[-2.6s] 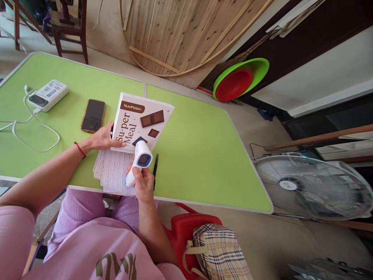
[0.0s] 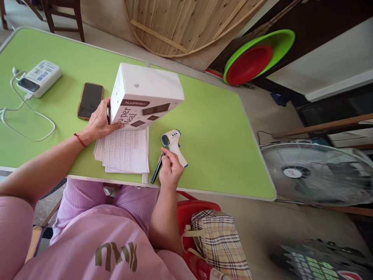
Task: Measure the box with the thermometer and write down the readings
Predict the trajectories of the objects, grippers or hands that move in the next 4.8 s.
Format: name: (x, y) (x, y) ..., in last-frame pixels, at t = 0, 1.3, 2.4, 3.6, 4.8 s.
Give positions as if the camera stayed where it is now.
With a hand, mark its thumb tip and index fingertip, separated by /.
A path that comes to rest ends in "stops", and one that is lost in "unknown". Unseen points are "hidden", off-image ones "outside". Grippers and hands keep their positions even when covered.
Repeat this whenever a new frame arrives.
black pen: (157, 168) (159, 159) (161, 155) stops
left hand: (124, 127)/(114, 100) (123, 132)/(119, 106) stops
right hand: (165, 156)/(159, 149) (143, 151)/(142, 149) stops

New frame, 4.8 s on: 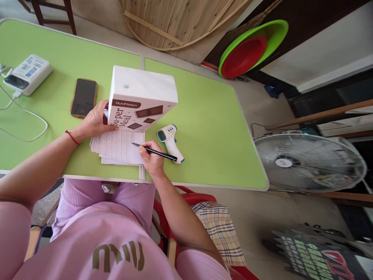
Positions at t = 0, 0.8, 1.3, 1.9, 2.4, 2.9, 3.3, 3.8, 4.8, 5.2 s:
black pen: (155, 152) (156, 151) (157, 151) (157, 151) (157, 151) (157, 151) (159, 157) (141, 160) (151, 168) (148, 159)
right hand: (140, 146)/(140, 148) (141, 146)/(141, 148) (142, 146)/(142, 148) (143, 146)/(142, 148) (143, 145)/(143, 148) (142, 145)/(142, 148) (146, 144)/(145, 143) (148, 144)/(142, 133) (143, 140)/(138, 135) (141, 135)/(139, 132)

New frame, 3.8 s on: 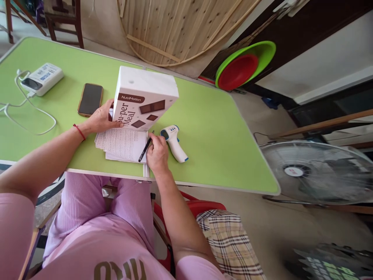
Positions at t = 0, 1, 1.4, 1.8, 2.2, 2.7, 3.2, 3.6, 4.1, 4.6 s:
black pen: (146, 148) (155, 156) (153, 147) stops
handwritten paper sheet: (125, 144) (125, 144) (125, 144) (125, 144) (126, 142) (124, 144) (129, 143) (130, 143) (125, 145) (131, 136)
left hand: (124, 127)/(121, 103) (124, 127)/(120, 105) (125, 127)/(120, 99) (123, 122)/(117, 99) (125, 121)/(119, 95) (126, 124)/(118, 96) (124, 121)/(119, 97) (124, 121)/(119, 98) (124, 122)/(120, 99) (119, 108)/(118, 93)
right hand: (151, 144)/(145, 134) (146, 141)/(141, 135) (144, 136)/(142, 133) (143, 135)/(142, 132) (137, 139)/(141, 139) (131, 149)/(133, 150) (136, 143)/(144, 149) (139, 143)/(142, 148) (124, 161)/(126, 147) (137, 138)/(147, 144)

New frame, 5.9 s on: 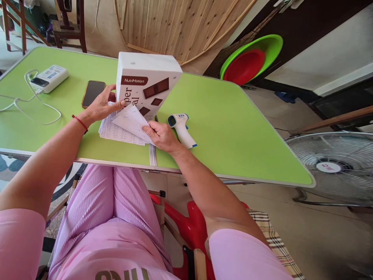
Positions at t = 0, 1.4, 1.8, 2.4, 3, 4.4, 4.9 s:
white Super Meal box: (146, 88) (145, 88) (144, 88) (138, 86) (137, 88) (139, 86) (140, 86)
white and blue infrared thermometer: (181, 128) (181, 128) (178, 127) (146, 126) stops
handwritten paper sheet: (133, 122) (128, 129) stops
left hand: (124, 106)/(121, 89) (125, 108)/(122, 89) (130, 115)/(122, 94) (124, 103)/(119, 96) (127, 106)/(118, 95) (130, 103)/(120, 98) (131, 104)/(120, 99)
right hand: (141, 126)/(152, 134) (159, 114)/(161, 123) (167, 130)/(182, 129) (140, 129)/(142, 132) (141, 127)/(140, 134) stops

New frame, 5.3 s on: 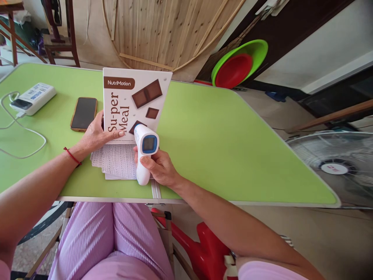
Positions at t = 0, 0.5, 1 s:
white and blue infrared thermometer: (145, 152) (146, 152) (188, 124)
right hand: (139, 158)/(139, 161) (139, 158)/(140, 160) (175, 131)/(177, 131)

